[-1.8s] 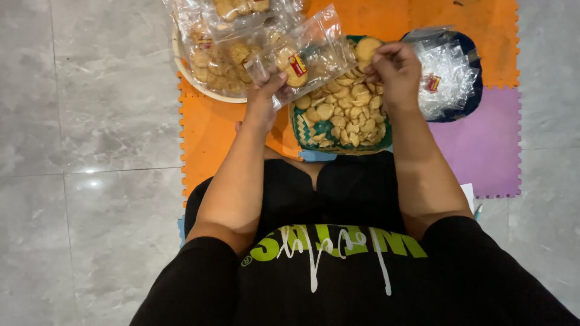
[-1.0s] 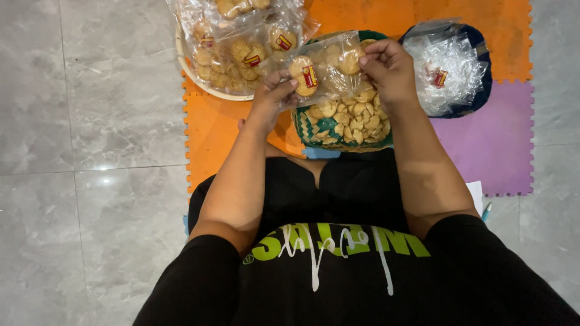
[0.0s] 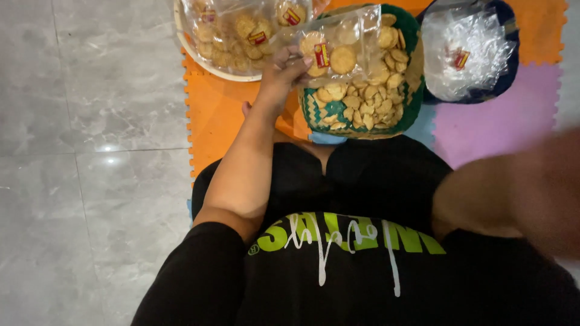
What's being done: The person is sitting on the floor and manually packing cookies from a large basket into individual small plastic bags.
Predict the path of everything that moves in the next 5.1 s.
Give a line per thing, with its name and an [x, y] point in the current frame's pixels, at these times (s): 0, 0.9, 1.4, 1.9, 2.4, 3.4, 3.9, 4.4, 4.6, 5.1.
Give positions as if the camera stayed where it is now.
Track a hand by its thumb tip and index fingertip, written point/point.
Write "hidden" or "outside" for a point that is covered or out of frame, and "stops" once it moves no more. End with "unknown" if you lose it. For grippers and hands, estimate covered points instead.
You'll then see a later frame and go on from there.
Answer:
clear plastic cookie bag with red label: [328, 50] [337, 63] [333, 57] [330, 61] [332, 64] [343, 71] [349, 71] [332, 103] [320, 73] [323, 76]
round golden cookie: [343, 60] [349, 73] [344, 69] [342, 72] [343, 74] [346, 68] [348, 62] hidden hidden hidden
left hand: [307, 62]/[306, 55] [312, 76]/[311, 67] [307, 72]/[305, 64] [306, 74]/[305, 63] [309, 73]/[309, 64] [319, 76]/[313, 68] [306, 71]/[320, 64] [325, 110]/[334, 93] [310, 88]/[314, 70] [313, 91]/[314, 71]
right hand: [578, 141]/outside [469, 190]/[477, 176] [469, 105]/[492, 86] [380, 68]/[384, 45] [368, 76]/[388, 55] [358, 86]/[356, 61] [369, 76]/[365, 58] [361, 93]/[353, 75] [377, 52]/[378, 40] [337, 103]/[345, 86]

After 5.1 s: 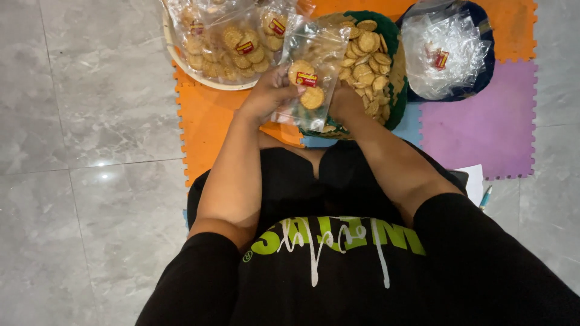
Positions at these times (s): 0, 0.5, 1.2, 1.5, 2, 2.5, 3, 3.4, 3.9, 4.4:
clear plastic cookie bag with red label: [310, 76] [312, 79] [320, 84] [322, 87] [323, 87] [323, 93] [321, 92] [322, 94] [320, 96] [319, 109]
round golden cookie: hidden hidden [370, 31] [357, 44] [353, 59] [352, 58] [340, 82] [340, 85] [328, 100] [317, 118]
left hand: [301, 91]/[301, 72] [305, 96]/[303, 73] [306, 103]/[313, 77] [306, 106]/[316, 81] [306, 105]/[317, 80] [302, 111]/[320, 89] [304, 106]/[317, 83] [307, 109]/[316, 84] [307, 109]/[313, 87] [316, 111]/[320, 97]
right hand: [327, 102]/[334, 86] [330, 100]/[335, 97] [375, 36]/[387, 16] [363, 46]/[370, 29] [358, 54]/[354, 42] [354, 56]/[353, 43] [343, 84]/[332, 71] [345, 93]/[335, 73] [338, 99]/[335, 89] [337, 115]/[328, 108]

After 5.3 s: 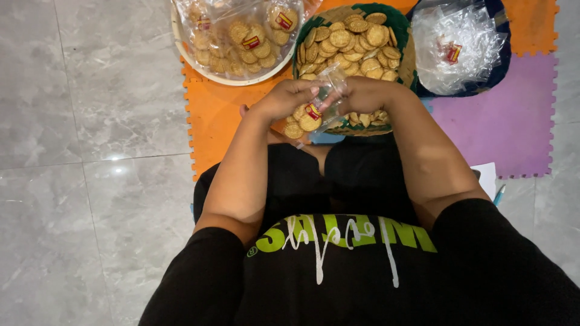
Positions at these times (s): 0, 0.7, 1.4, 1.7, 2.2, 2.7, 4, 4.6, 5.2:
clear plastic cookie bag with red label: [314, 107] [282, 49] [298, 54] [303, 59] [309, 63] [316, 69] [323, 90] [323, 83] [323, 89]
round golden cookie: [310, 120] [292, 66] [305, 75] [308, 77] [314, 81] [317, 87] hidden hidden hidden
round golden cookie: hidden hidden hidden hidden [394, 43] [375, 46] [355, 47] [339, 54] [331, 84]
left hand: [318, 93]/[323, 86] [279, 61]/[280, 39] [296, 76]/[297, 46] [300, 78]/[301, 48] [305, 81]/[307, 55] [312, 87]/[313, 59] [307, 107]/[325, 85] [311, 97]/[320, 75] [319, 103]/[323, 78]
right hand: [341, 116]/[327, 112] [357, 70]/[354, 66] [332, 53]/[333, 32] [339, 44]/[341, 31] [410, 17]/[405, 25] [384, 47]/[389, 44] [365, 48]/[369, 36] [356, 67]/[353, 50] [352, 82]/[352, 66]

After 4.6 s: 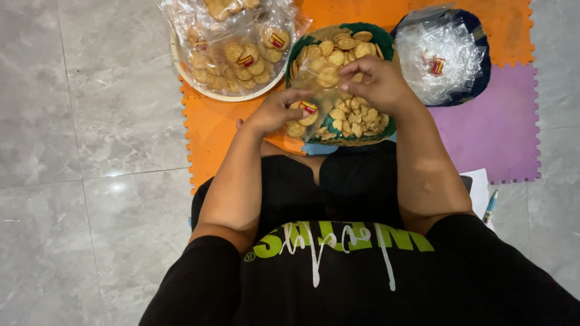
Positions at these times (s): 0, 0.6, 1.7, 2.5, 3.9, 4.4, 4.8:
round golden cookie: [328, 77] [322, 104] [323, 111] [313, 104] stops
round golden cookie: hidden hidden hidden [383, 69] [336, 92] [334, 99] [329, 104]
left hand: [303, 117]/[311, 96] [310, 122]/[314, 98] [311, 125]/[319, 104] [314, 118]/[318, 100] [312, 120]/[319, 103] [319, 123]/[323, 100] [320, 122]/[322, 98]
right hand: [344, 89]/[341, 73] [341, 103]/[341, 87] [333, 119]/[332, 110] [382, 50]/[377, 43] [339, 86]/[337, 82] [333, 101]/[326, 88] [334, 104]/[331, 90]

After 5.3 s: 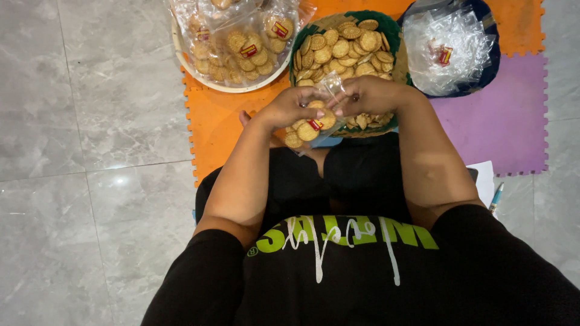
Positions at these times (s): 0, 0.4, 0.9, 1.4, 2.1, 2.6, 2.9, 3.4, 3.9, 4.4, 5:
clear plastic cookie bag with red label: [315, 116] [320, 97] [319, 102] [319, 101] [323, 98] [325, 104] [322, 99] [326, 98] [327, 104] [324, 100] [328, 105]
round golden cookie: [326, 118] [327, 93] [327, 97] hidden hidden hidden hidden hidden hidden hidden hidden
left hand: [321, 116]/[326, 96] [316, 92]/[317, 86] [313, 77]/[317, 72] [315, 73]/[313, 73] [306, 72]/[304, 72] [315, 80]/[315, 79] [308, 76]/[311, 71] [309, 75]/[310, 73] [318, 79]/[312, 77] [308, 74]/[305, 74] [321, 83]/[316, 82]
right hand: [338, 120]/[332, 109] [339, 74]/[344, 51] [327, 79]/[323, 54] [314, 80]/[323, 74] [341, 70]/[344, 67] [324, 80]/[326, 77] [334, 75]/[341, 75] [340, 66]/[344, 68] [322, 83]/[333, 78] [340, 69]/[349, 71] [319, 82]/[331, 79]

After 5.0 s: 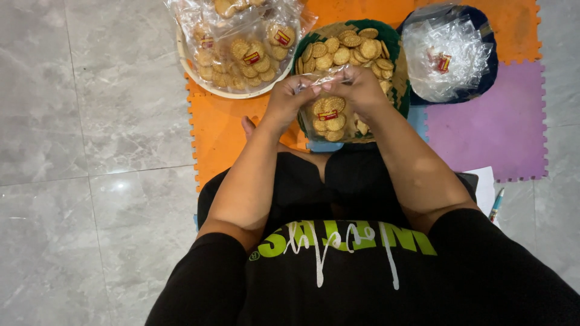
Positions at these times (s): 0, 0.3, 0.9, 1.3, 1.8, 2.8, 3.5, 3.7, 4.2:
clear plastic cookie bag with red label: [328, 110] [325, 109] [326, 105] [327, 108] [321, 108] [263, 11] outside stops
left hand: [321, 89]/[316, 88] [317, 87]/[312, 87] [310, 84]/[311, 84] [319, 89]/[314, 85] [310, 86]/[306, 83] [331, 96]/[335, 82] [322, 90]/[325, 77] [315, 85]/[318, 75] [310, 88]/[314, 83]
right hand: [319, 88]/[331, 85] [325, 90]/[336, 86] [337, 78]/[338, 78] [318, 85]/[328, 82] [328, 86]/[331, 82] [306, 6]/[301, 8] outside [409, 14]/[412, 4] [404, 78]/[420, 62]

